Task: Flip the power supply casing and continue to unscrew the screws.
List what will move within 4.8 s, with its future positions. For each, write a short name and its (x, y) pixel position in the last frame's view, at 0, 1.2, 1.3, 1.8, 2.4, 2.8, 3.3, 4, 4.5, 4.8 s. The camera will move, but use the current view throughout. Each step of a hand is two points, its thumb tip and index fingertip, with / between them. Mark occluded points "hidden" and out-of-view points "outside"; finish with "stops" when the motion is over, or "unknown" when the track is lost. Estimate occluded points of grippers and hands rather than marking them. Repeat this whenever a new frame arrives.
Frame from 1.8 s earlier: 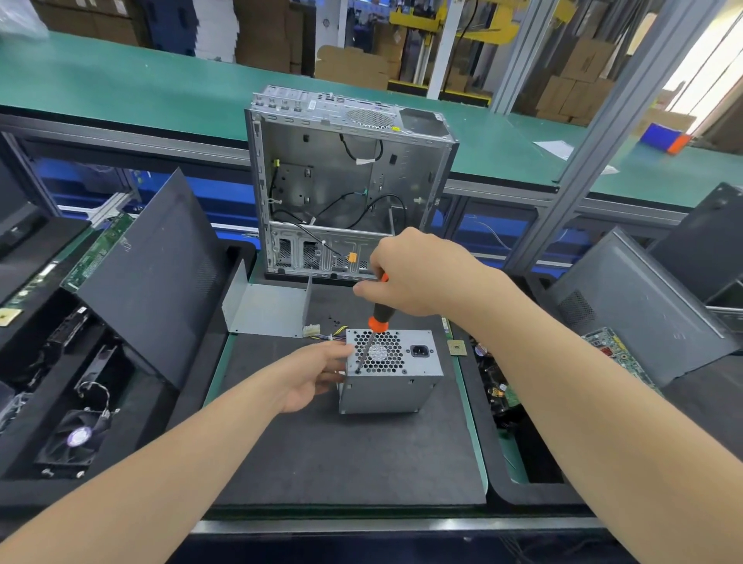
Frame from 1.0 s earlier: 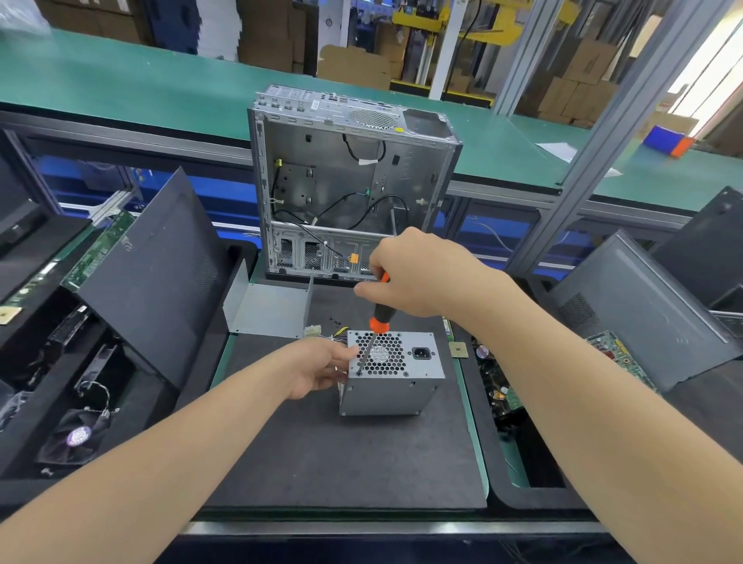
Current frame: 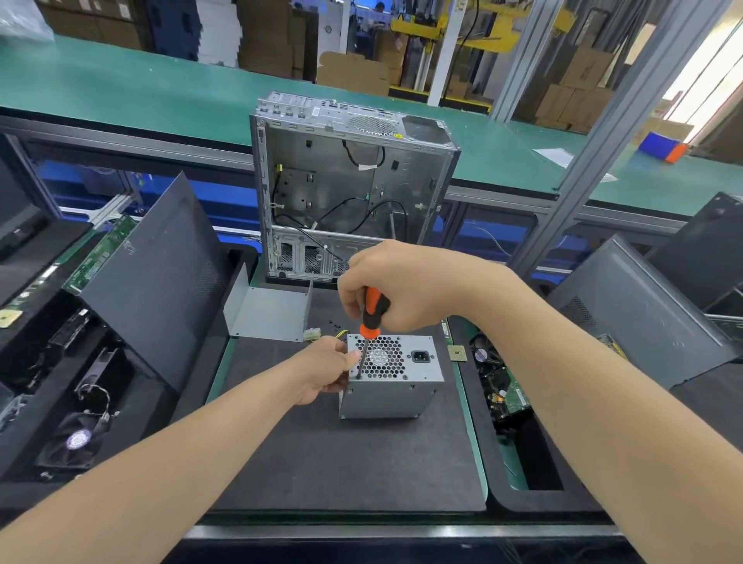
orange and black screwdriver: (369, 328) (369, 329) (368, 327) (369, 329) (369, 329) (372, 328) (371, 328) (378, 325) (376, 317) (358, 309)
small silver screw: (359, 377) (359, 377) (359, 377) (360, 376) (361, 376) (361, 376) (360, 375) (361, 376) (357, 369) (335, 360)
left hand: (356, 355)/(356, 360) (351, 383)/(365, 366) (351, 381)/(364, 371) (349, 382)/(363, 376) (350, 383)/(363, 379) (351, 381)/(367, 377) (353, 381)/(364, 378) (356, 378)/(363, 377) (357, 370)/(364, 369) (333, 356)/(344, 356)
right hand: (385, 317)/(363, 319) (354, 312)/(359, 308) (360, 317)/(356, 307) (336, 300)/(373, 290) (387, 313)/(357, 315) (358, 314)/(361, 310) (337, 305)/(369, 294) (382, 310)/(363, 304) (377, 306)/(363, 294) (358, 302)/(351, 289)

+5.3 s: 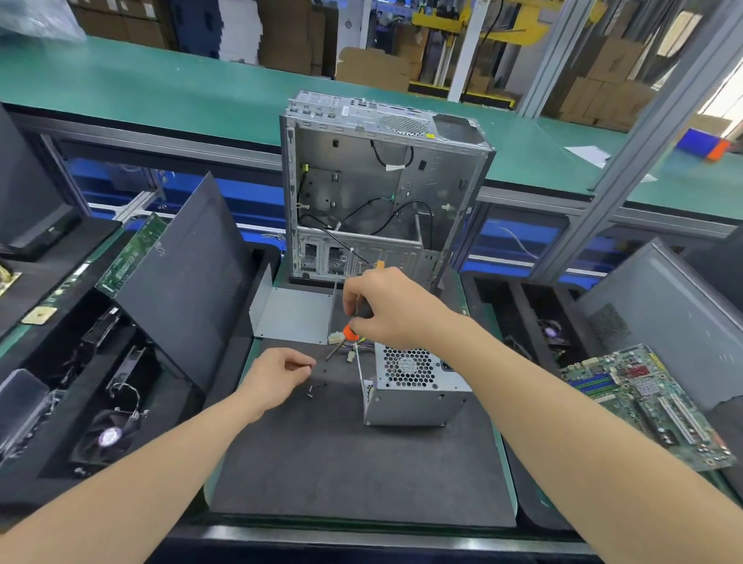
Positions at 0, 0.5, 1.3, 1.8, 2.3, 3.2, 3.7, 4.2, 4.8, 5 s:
orange and black screwdriver: (352, 331) (357, 331) (475, 339) (477, 349) (474, 347) (464, 341) (465, 321) (465, 326) (458, 342) (461, 332)
left hand: (306, 371)/(313, 367) (310, 387)/(309, 382) (409, 364)/(443, 368) (409, 369)/(436, 377) (408, 368)/(436, 383) (448, 386)/(454, 387) (462, 349)/(467, 360) (468, 343)/(477, 352) (471, 346)/(466, 362) (466, 347)/(472, 355)
right hand: (355, 322)/(352, 315) (363, 320)/(357, 319) (469, 316)/(476, 313) (474, 322)/(478, 320) (475, 324)/(473, 321) (456, 332)/(458, 322) (446, 328)/(450, 314) (462, 334)/(458, 329) (454, 298)/(474, 305) (455, 330)/(460, 328)

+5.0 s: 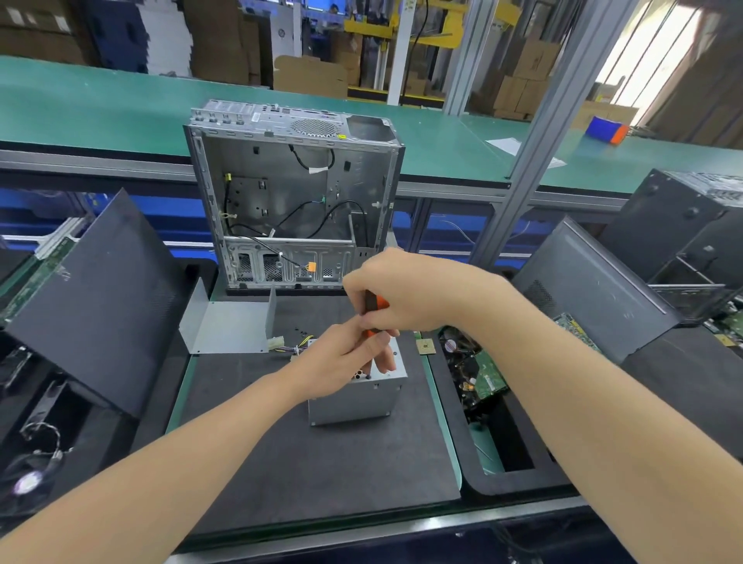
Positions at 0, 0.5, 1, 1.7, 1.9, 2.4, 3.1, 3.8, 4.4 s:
orange and black screwdriver: (371, 319) (377, 330) (379, 318) (376, 319) (379, 322) (378, 325) (384, 327) (378, 313) (379, 326)
right hand: (366, 317)/(370, 314) (360, 281)/(389, 287) (396, 307)/(376, 321) (375, 315)/(373, 315) (399, 310)/(381, 325) (364, 304)/(377, 298) (349, 292)/(397, 292) (370, 325)/(368, 312) (398, 316)/(373, 326)

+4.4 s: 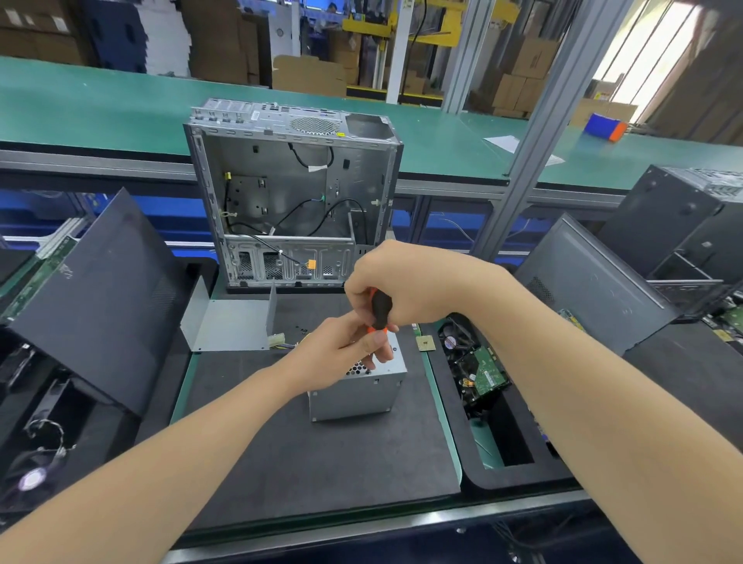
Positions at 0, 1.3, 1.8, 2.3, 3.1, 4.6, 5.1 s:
left hand: (383, 330)/(391, 333) (374, 366)/(366, 368) (350, 355)/(370, 366) (350, 344)/(364, 331) (378, 362)/(367, 351) (383, 359)/(357, 341) (384, 361)/(363, 340)
right hand: (397, 311)/(373, 320) (392, 317)/(377, 305) (390, 317)/(378, 303) (384, 312)/(375, 299) (368, 304)/(372, 288) (357, 289)/(387, 292) (365, 313)/(388, 301)

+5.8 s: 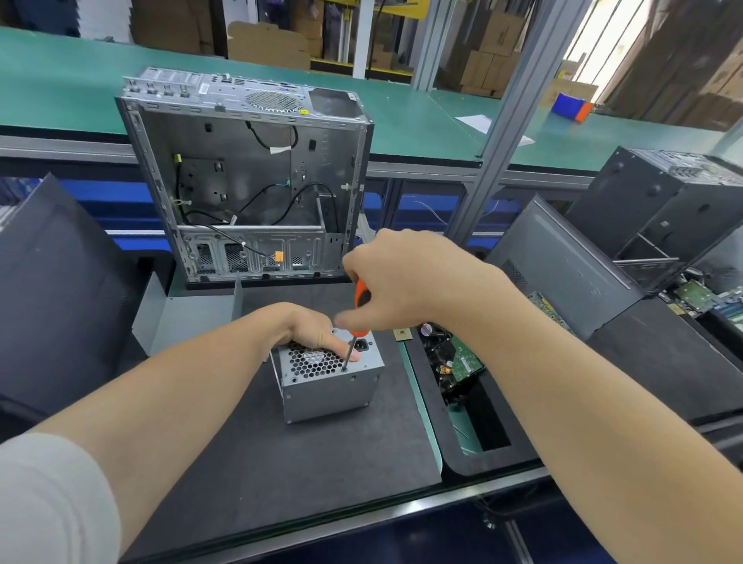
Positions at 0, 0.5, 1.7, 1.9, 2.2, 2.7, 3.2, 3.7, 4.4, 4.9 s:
orange and black screwdriver: (359, 327) (359, 321) (373, 317) (376, 317) (376, 320) (373, 315) (370, 318) (367, 321) stops
left hand: (360, 358)/(337, 336) (359, 357)/(338, 343) (346, 364)/(340, 364) (346, 368)/(343, 368) (348, 370)/(340, 324) (349, 362)/(341, 359) (352, 363)/(345, 367) (354, 364)/(343, 358) (351, 365)/(344, 359) (352, 369)/(345, 355)
right hand: (345, 310)/(377, 289) (375, 304)/(345, 293) (386, 295)/(358, 288) (388, 297)/(362, 290) (387, 300)/(364, 293) (386, 298)/(363, 290) (383, 300)/(360, 292) (381, 300)/(355, 293) (366, 302)/(362, 289) (350, 305)/(360, 284)

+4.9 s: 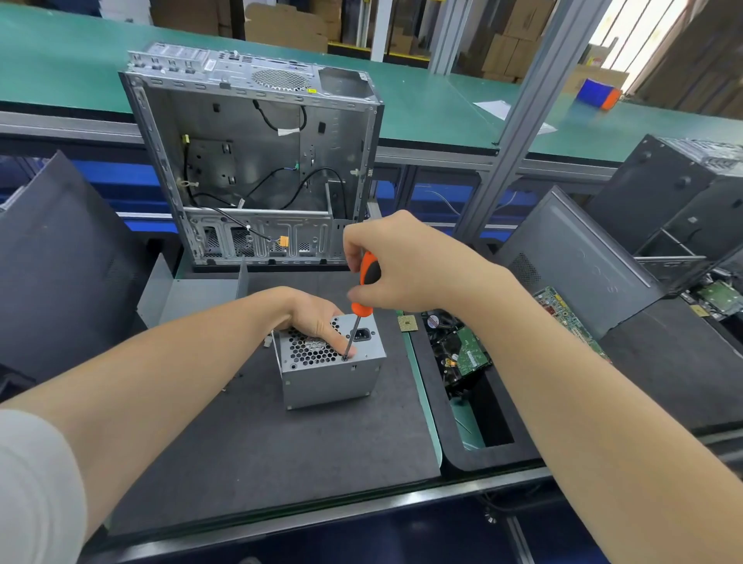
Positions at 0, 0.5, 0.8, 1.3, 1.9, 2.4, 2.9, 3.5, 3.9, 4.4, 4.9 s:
orange and black screwdriver: (362, 306) (355, 313) (357, 312) (355, 312) (354, 314) (360, 314) (368, 309) (371, 302) (370, 300) (369, 295) (364, 282)
small silver screw: (345, 357) (345, 357) (345, 357) (345, 357) (345, 357) (345, 357) (346, 357) (345, 347) (343, 342) (340, 332) (326, 313)
left hand: (353, 358)/(347, 343) (355, 358)/(350, 337) (355, 354)/(350, 328) (354, 356)/(349, 329) (355, 353)/(348, 319) (354, 356)/(350, 332) (352, 355)/(348, 345) (351, 331)/(351, 317) (335, 328)/(341, 323) (350, 343)/(342, 336) (325, 301)/(321, 313)
right hand: (349, 292)/(360, 271) (369, 296)/(337, 285) (323, 283)/(360, 278) (340, 296)/(358, 281) (364, 304)/(343, 306) (355, 299)/(346, 293) (364, 285)/(355, 284) (364, 281)/(358, 278) (364, 279)/(359, 278) (365, 274)/(361, 271) (363, 256)/(360, 255)

